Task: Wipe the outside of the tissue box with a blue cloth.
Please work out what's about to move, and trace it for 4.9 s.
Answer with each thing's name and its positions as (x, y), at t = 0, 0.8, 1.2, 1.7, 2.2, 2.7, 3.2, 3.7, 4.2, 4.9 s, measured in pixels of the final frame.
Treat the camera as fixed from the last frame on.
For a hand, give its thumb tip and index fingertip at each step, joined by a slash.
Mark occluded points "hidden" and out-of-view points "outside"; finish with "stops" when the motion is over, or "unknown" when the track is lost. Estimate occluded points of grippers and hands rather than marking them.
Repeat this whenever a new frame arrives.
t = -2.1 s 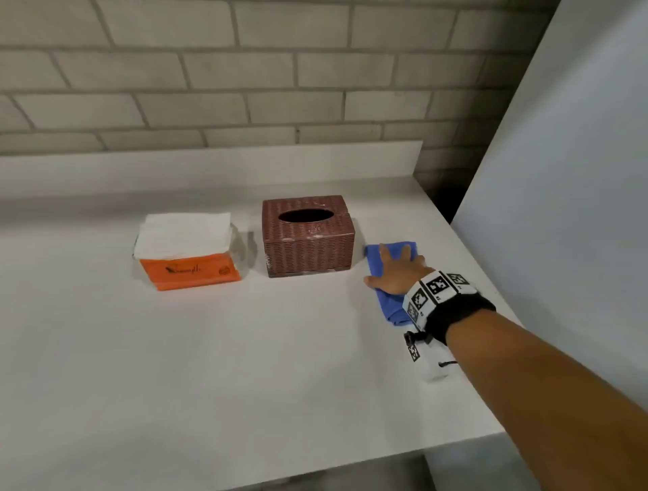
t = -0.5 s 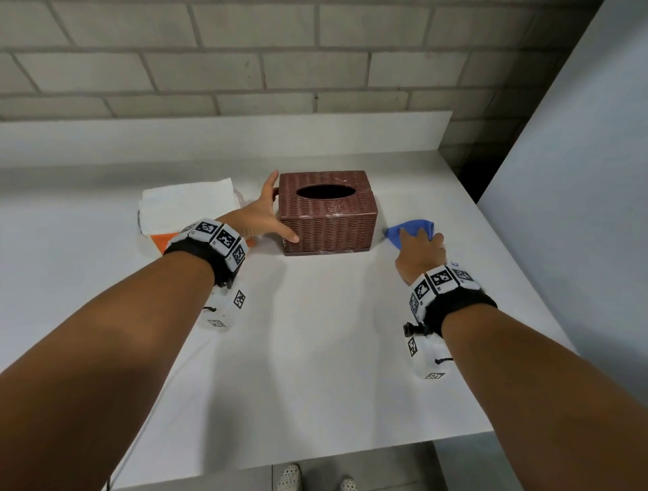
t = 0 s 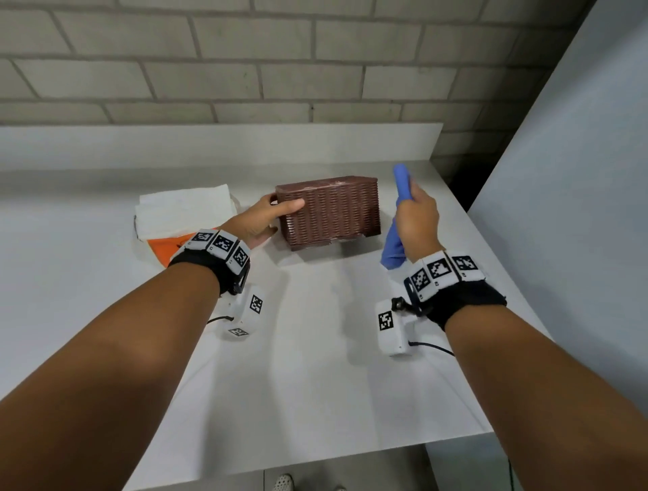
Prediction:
blue cloth: (398, 218) (352, 192) (327, 197) (340, 194) (367, 212) (377, 221) (360, 208) (341, 205) (341, 205) (359, 241)
brown woven tissue box: (328, 212) (310, 208) (326, 207) (328, 206) (320, 207) (322, 193) (328, 203) (317, 209) (316, 208) (324, 209)
left hand: (306, 205)/(307, 200) (289, 181)/(301, 201) (285, 181)/(309, 200) (293, 178)/(308, 200) (287, 180)/(301, 201) (283, 174)/(300, 178) (340, 176)/(311, 152) (316, 193)/(298, 161) (303, 181)/(304, 164) (299, 182)/(303, 164)
right hand: (403, 193)/(387, 193) (328, 183)/(335, 155) (292, 190)/(299, 157) (309, 184)/(321, 154) (368, 169)/(353, 179) (373, 163)/(358, 176) (373, 157)/(383, 157) (341, 164)/(358, 143) (340, 166)/(352, 139) (365, 197)/(343, 213)

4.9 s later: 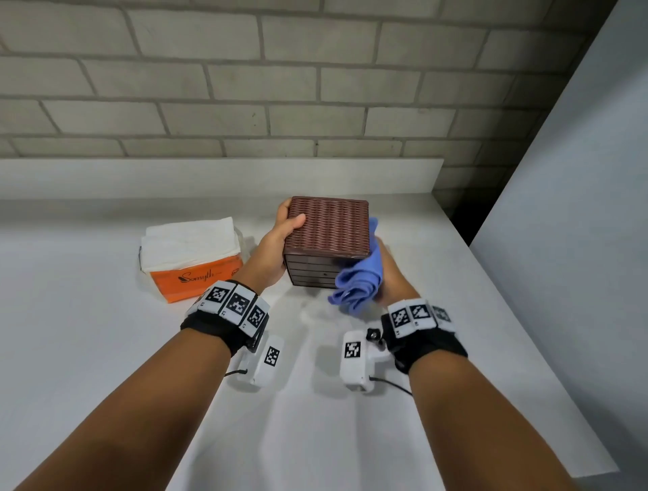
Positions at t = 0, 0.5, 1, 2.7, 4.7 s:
blue cloth: (360, 275) (344, 267) (308, 258) (377, 254) (395, 271)
brown woven tissue box: (327, 241) (307, 234) (291, 237) (317, 234) (339, 273)
flat dark brown lid: (319, 271) (301, 266) (265, 271) (315, 266) hidden
left hand: (302, 217)/(307, 200) (268, 213)/(269, 195) (295, 210)/(277, 221) (274, 227)/(289, 221) (334, 307)/(291, 210)
right hand: (367, 232)/(345, 247) (349, 217)/(355, 214) (306, 235)/(321, 203) (373, 208)/(370, 221) (370, 234)/(355, 243)

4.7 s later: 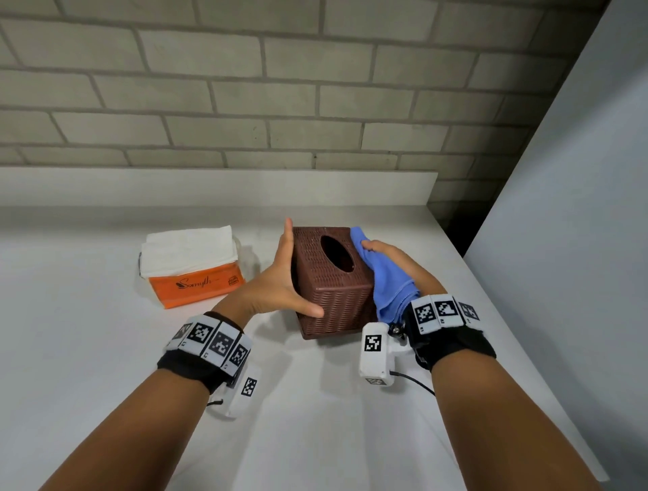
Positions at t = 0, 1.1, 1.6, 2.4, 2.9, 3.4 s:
blue cloth: (387, 278) (329, 260) (338, 271) (359, 276) (339, 283) (338, 289)
brown woven tissue box: (332, 280) (330, 294) (328, 291) (327, 286) (330, 287) (334, 281)
left hand: (326, 312)/(287, 218) (307, 328)/(281, 239) (307, 321)/(300, 259) (308, 317)/(305, 258) (306, 316)/(303, 260) (310, 317)/(304, 263)
right hand: (363, 243)/(349, 251) (323, 255)/(311, 237) (308, 251)/(319, 233) (346, 251)/(370, 236) (311, 263)/(325, 238) (294, 293)/(286, 264)

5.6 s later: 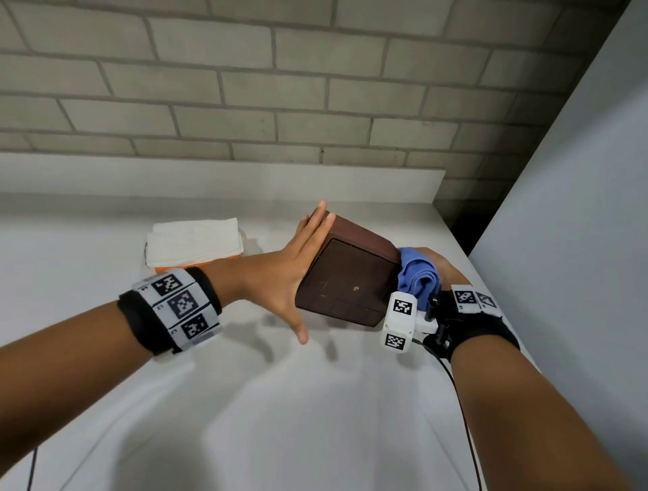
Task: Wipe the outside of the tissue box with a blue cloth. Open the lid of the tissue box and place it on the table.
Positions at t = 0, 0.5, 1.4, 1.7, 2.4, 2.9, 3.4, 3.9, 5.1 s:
blue cloth: (417, 274) (405, 274) (376, 275) (363, 273) (315, 268) (361, 262) (398, 280) (401, 290) (401, 290)
brown woven tissue box: (351, 267) (346, 272) (336, 279) (329, 279) (341, 274) (329, 277) (324, 264) (323, 253) (309, 262)
flat dark brown lid: (346, 282) (341, 275) (333, 262) (324, 262) (354, 258) (325, 261) (324, 246) (323, 237) (299, 222)

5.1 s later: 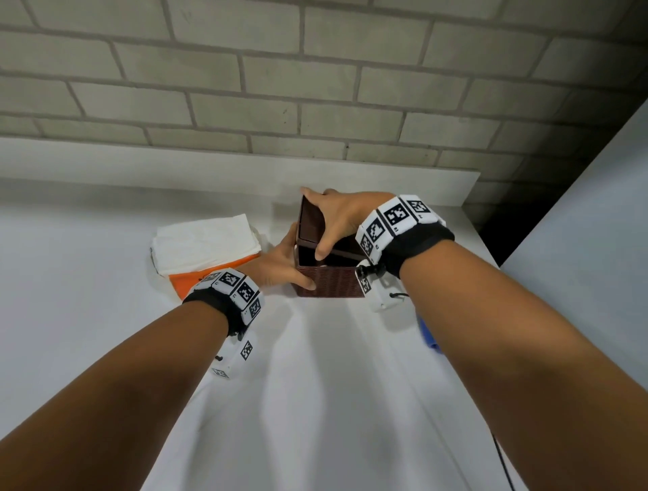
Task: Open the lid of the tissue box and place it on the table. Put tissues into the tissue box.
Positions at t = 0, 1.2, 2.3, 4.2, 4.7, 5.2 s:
flat dark brown lid: (322, 229) (351, 318) hidden (336, 338) stops
stack of white tissues: (205, 244) (205, 244) (205, 244) hidden (205, 249) (192, 223)
left hand: (310, 286)/(307, 233) (269, 280)/(268, 256) unknown
right hand: (317, 259)/(303, 183) (368, 340)/(391, 290) unknown

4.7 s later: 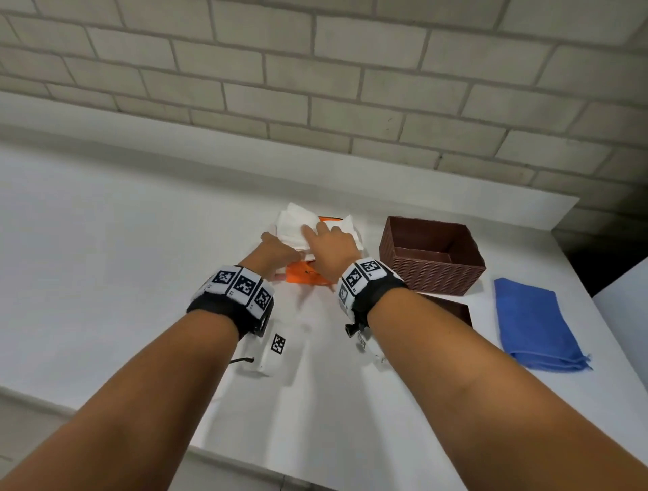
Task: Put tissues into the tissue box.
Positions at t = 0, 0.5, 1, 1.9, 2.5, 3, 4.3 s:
stack of white tissues: (314, 228) (313, 202) (373, 165) (415, 214) (436, 228) (430, 242) hidden
left hand: (306, 254)/(284, 243) (284, 254)/(278, 255) (351, 199)/(319, 189) (411, 202)/(416, 209) (415, 222)/(403, 217) (412, 230)/(408, 232) unknown
right hand: (313, 257)/(306, 225) (321, 226)/(325, 200) (387, 168)/(390, 157) (437, 201)/(426, 208) (456, 213)/(465, 223) (453, 240)/(454, 239) unknown

